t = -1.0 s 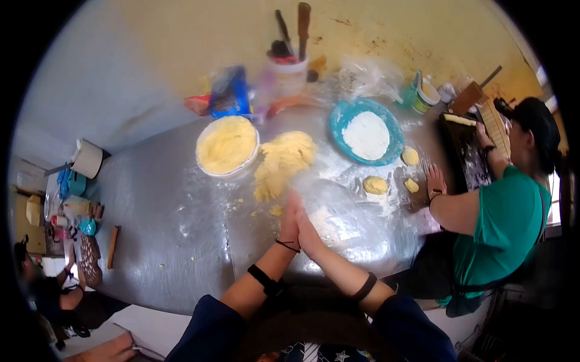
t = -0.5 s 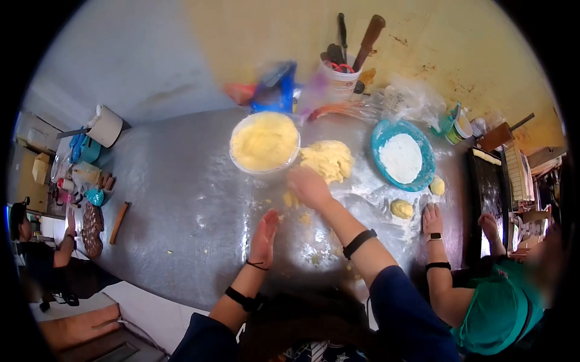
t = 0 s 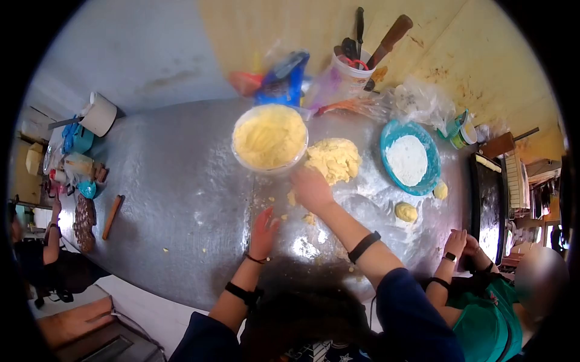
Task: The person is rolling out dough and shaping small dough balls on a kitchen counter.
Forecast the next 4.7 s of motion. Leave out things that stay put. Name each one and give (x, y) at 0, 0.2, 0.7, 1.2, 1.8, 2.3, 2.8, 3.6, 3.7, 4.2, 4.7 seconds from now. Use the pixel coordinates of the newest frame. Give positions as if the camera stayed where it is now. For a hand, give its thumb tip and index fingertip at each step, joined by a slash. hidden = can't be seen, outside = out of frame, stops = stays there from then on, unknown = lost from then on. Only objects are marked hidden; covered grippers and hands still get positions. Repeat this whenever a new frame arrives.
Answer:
small yellow dough ball: hidden hidden hidden hidden hidden hidden hidden hidden hidden (294, 240) (316, 259)
left hand: (277, 221)/(271, 207) (300, 213)/(286, 189) (308, 201)/(291, 179) (327, 194)/(305, 167) (320, 187)/(313, 164) (325, 198)/(306, 174) (322, 206)/(311, 189) (288, 194)/(290, 183) (279, 202)/(281, 193) (281, 225)/(303, 223) (309, 238)/(329, 229)
right hand: (297, 189)/(294, 177) (305, 183)/(298, 176) (308, 176)/(302, 169) (333, 156)/(337, 145) (360, 189)/(359, 179) (364, 211)/(364, 202) (345, 210)/(348, 196) (294, 212)/(299, 197) (294, 214)/(299, 200) (298, 252)/(296, 234) (314, 269)/(319, 242)

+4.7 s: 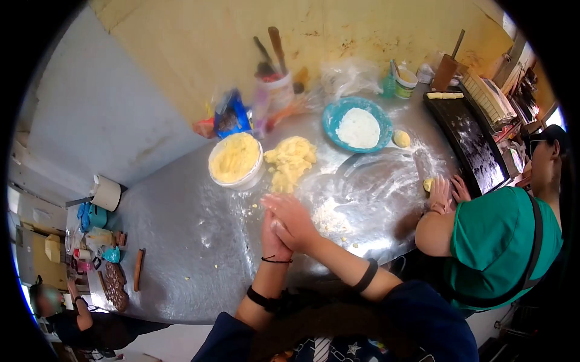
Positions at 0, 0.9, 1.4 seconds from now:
small yellow dough ball: (279, 221) (313, 222) (332, 221)
left hand: (267, 206)/(282, 196) (309, 229)/(285, 192) (325, 243)/(302, 197)
right hand: (273, 224)/(267, 201) (334, 222)/(310, 176) (350, 211)/(330, 177)

